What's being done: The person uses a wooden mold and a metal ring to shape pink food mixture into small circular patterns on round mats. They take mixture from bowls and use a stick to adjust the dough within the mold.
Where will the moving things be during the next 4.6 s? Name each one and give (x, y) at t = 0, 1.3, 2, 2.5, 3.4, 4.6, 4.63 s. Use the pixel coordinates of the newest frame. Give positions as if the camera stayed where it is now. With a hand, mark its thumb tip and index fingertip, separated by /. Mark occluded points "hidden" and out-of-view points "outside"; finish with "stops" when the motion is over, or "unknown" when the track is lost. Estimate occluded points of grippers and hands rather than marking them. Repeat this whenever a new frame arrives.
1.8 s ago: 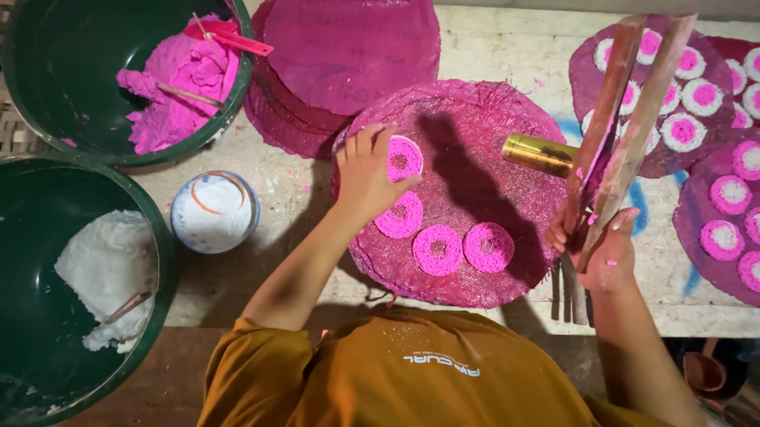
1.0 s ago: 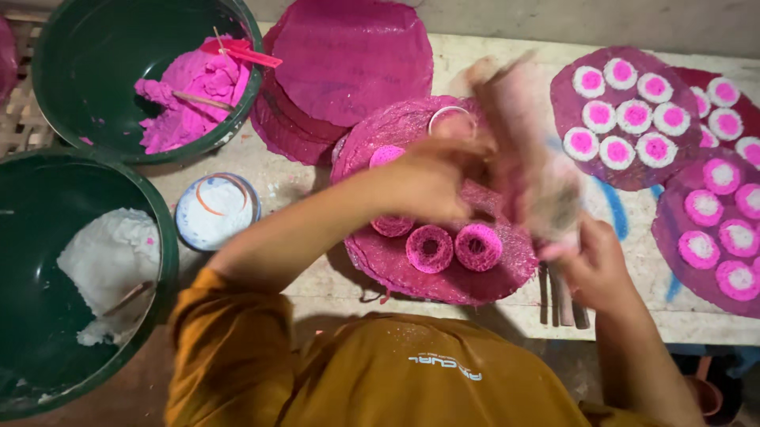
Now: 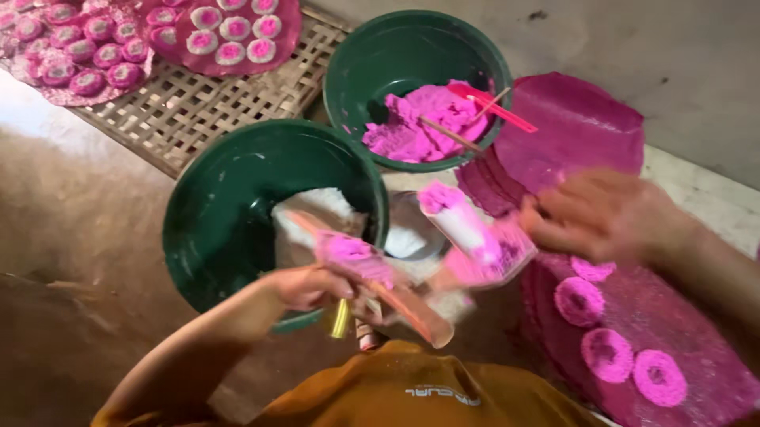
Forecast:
wooden mold half with brass nozzle: (356, 267) (318, 155) (300, 136) (369, 189) (359, 169) (349, 112) (347, 105)
wooden mold half with white plunger: (487, 255) (368, 121) (321, 70) (404, 155) (400, 125) (388, 37) (385, 33)
flat wooden stick with pink dough: (449, 134) (451, 154) (453, 195) (466, 204) (476, 184) (402, 136) (398, 142)
left hand: (357, 289)/(384, 279) (336, 176)/(336, 172) (310, 119)/(336, 124) (385, 201)/(390, 165) (380, 184)/(380, 149) (370, 126)/(354, 66) (367, 118)/(352, 65)
right hand: (541, 229)/(526, 213) (473, 170)/(461, 153) (466, 206)/(455, 189) (413, 201)/(409, 185) (491, 202)/(476, 183) (397, 152)/(393, 115) (393, 160)/(390, 125)

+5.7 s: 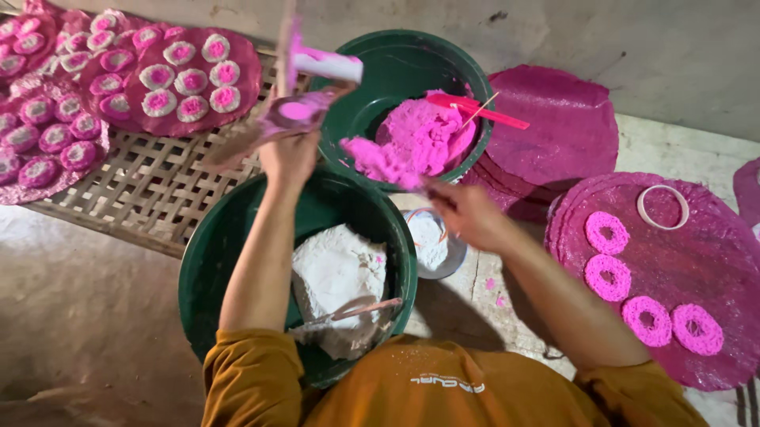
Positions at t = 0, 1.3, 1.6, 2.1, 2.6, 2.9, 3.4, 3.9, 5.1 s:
wooden mold half with brass nozzle: (291, 116) (670, 306) outside outside outside outside (719, 284) (674, 238) (711, 233)
wooden mold half with white plunger: (291, 57) (746, 325) outside outside outside outside outside (706, 219) (759, 220)
thin pale shaping ring: (663, 208) (663, 208) (663, 208) (663, 208) (587, 238) (602, 252) (630, 262) stops
flat wooden stick with pink dough: (418, 184) (451, 162) stops
round magenta mesh mat: (653, 279) (653, 279) (630, 270) (679, 272) (701, 246) stops
left hand: (301, 113)/(302, 98) (686, 351)/(688, 325) (597, 194)/(580, 178) (577, 274)/(557, 245) (607, 268)/(611, 262) (631, 272)/(619, 235) (664, 217)/(696, 186) (582, 172)/(605, 163) (638, 194)/(645, 171)
right hand: (433, 199)/(423, 174) outside/(721, 322) outside outside outside outside/(756, 290) outside/(748, 326) outside/(721, 278) outside

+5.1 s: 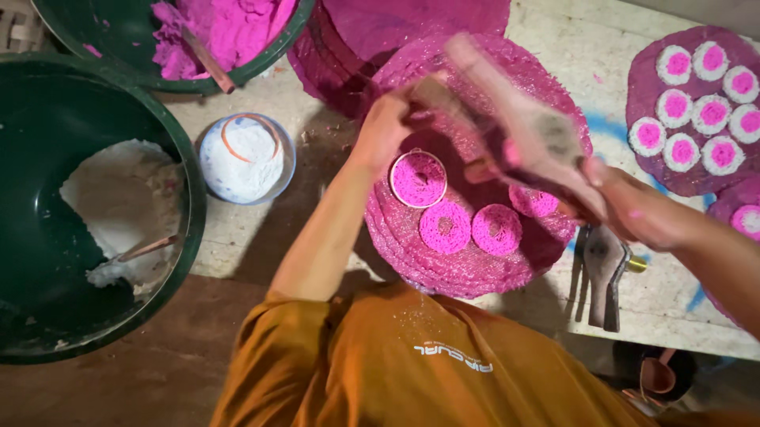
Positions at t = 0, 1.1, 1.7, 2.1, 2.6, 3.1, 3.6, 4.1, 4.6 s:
wooden mold half with brass nozzle: (493, 152) (525, 210) (481, 174) (492, 146) (528, 166) (624, 186) (662, 240) (638, 221) (632, 217)
wooden mold half with white plunger: (544, 136) (574, 203) (508, 152) (519, 136) (554, 152) (668, 190) (717, 244) (689, 224) (683, 215)
thin pale shaping ring: (418, 179) (418, 179) (418, 179) (418, 179) (418, 179) (482, 180) (463, 114) (463, 114) (424, 173)
round magenta mesh mat: (473, 164) (473, 164) (473, 164) (473, 164) (473, 164) (473, 164) (463, 172) (489, 190) (478, 190)
left hand: (418, 104)/(437, 74) (468, 106)/(532, 85) (407, 76)/(428, 94) (427, 55)/(443, 71) (458, 76)/(479, 91) (482, 215)/(498, 140) (408, 87)/(404, 68) (389, 206)/(369, 155) (431, 206)/(433, 132)
right hand: (588, 158)/(559, 196) (595, 237)/(553, 256) (547, 172)/(540, 200) (553, 156)/(549, 182) (595, 169)/(586, 196) (692, 238)/(604, 229) (714, 307)/(627, 272) (692, 288)/(608, 268) (686, 291)/(605, 247)

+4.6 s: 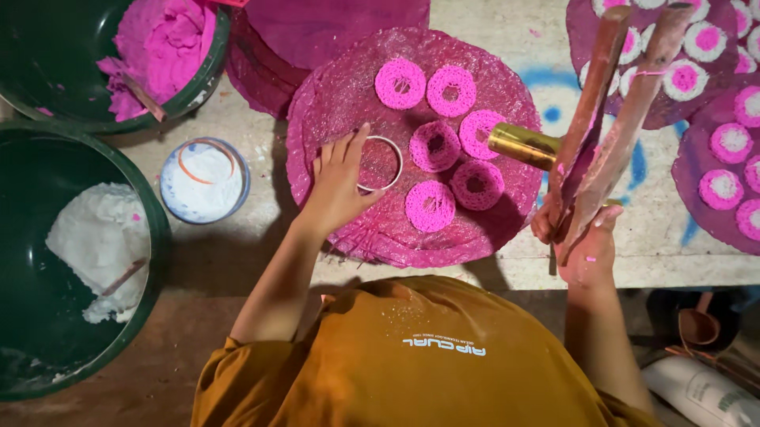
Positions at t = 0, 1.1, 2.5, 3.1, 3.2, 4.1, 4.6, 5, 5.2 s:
wooden mold half with brass nozzle: (568, 157) (386, 123) (383, 207) outside (287, 377) (32, 273) outside outside outside
wooden mold half with white plunger: (615, 142) (389, 98) (397, 176) (414, 417) (396, 407) (90, 201) outside outside outside
flat wooden stick with pink dough: (142, 98) (142, 98) (142, 98) (142, 98) (142, 98) (142, 98) (156, 128) (176, 102) (134, 146)
left hand: (382, 193)/(361, 122) (269, 56)/(293, 75) (392, 217)/(390, 172) (338, 395)/(357, 354) (282, 373)/(293, 341) (68, 300)/(82, 283) outside outside outside
right hand: (631, 217)/(555, 194) (419, 101)/(449, 130) (460, 219)/(469, 187) outside/(460, 373) (427, 402)/(440, 353) (66, 239)/outside (87, 116)/(82, 91) (154, 101)/(154, 108) (101, 143)/(97, 143)

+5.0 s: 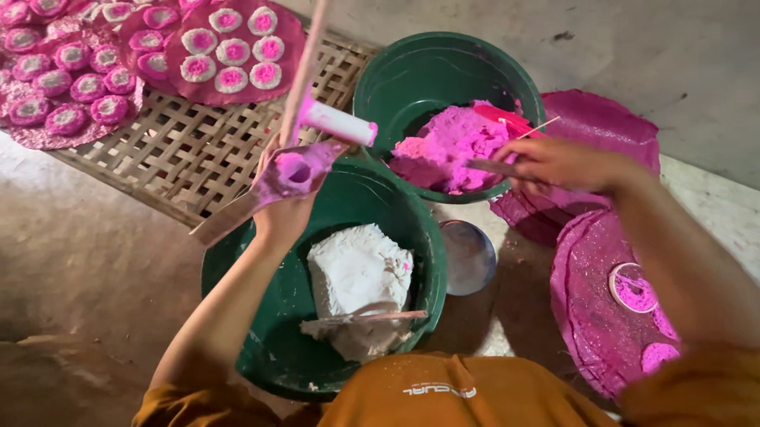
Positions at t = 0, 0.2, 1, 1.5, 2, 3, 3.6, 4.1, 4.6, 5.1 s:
wooden mold half with brass nozzle: (293, 174) (358, 191) (387, 180) (379, 142) (376, 141) (358, 183) (295, 132) (486, 256) (626, 354) (645, 234)
wooden mold half with white plunger: (299, 107) (394, 122) (425, 104) (394, 73) (382, 78) (388, 128) (307, 66) (683, 228) (668, 333) (678, 192)
flat wooden stick with pink dough: (493, 167) (500, 199) (437, 201) (434, 194) (438, 200) (491, 205) (455, 172) (478, 117) stops
left hand: (324, 173)/(302, 145) (383, 182)/(360, 139) (413, 177)/(398, 146) (396, 148)/(378, 107) (384, 145)/(377, 114) (370, 185)/(363, 159) (329, 144)/(318, 122) (504, 295)/(524, 266) (620, 367)/(630, 348) (662, 269)/(660, 246)
right hand: (516, 170)/(501, 172) (544, 203)/(516, 197) (474, 223)/(462, 229) (471, 233)/(461, 198) (471, 227)/(462, 201) (480, 227)/(462, 202) (481, 193)/(471, 174) (701, 256)/(674, 149) (680, 377)/(700, 339) outside/(758, 296)

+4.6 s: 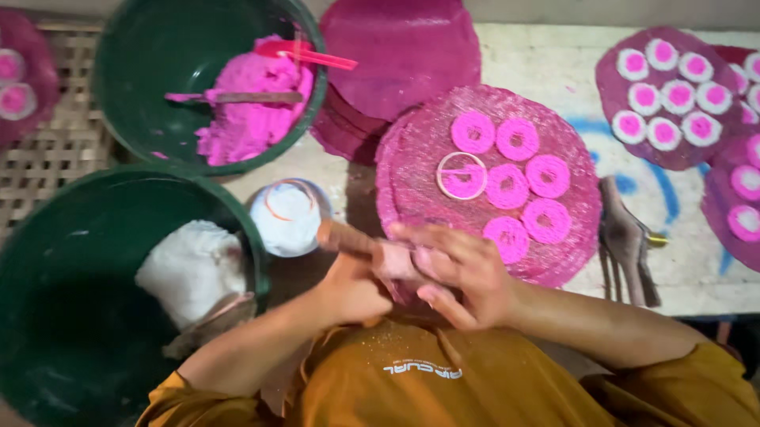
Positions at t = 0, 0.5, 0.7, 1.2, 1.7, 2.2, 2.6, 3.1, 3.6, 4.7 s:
wooden mold half with brass nozzle: (398, 285) (431, 151) (358, 195) (316, 248) (292, 266) (214, 345) (358, 220) (536, 157) (493, 141) (509, 122)
wooden mold half with white plunger: (398, 259) (443, 98) (326, 156) (269, 234) (244, 257) (133, 355) (406, 192) (585, 114) (512, 121) (537, 106)
left hand: (419, 292)/(426, 270) (452, 179)/(450, 157) (398, 202)/(399, 180) (341, 245)/(326, 220) (312, 259)/(294, 234) (241, 312)/(198, 290) (409, 245)/(390, 174) (463, 76)/(484, 57) (398, 83)/(417, 75) (431, 57)/(458, 57)
right hand: (426, 293)/(413, 256) (555, 182)/(543, 171) (486, 181)/(484, 165) (483, 154)/(484, 148) (476, 160)/(481, 147) (304, 101)/(279, 71) (485, 218)/(440, 218) (619, 136)/(586, 180) (552, 128)/(567, 170) (577, 117)/(575, 149)

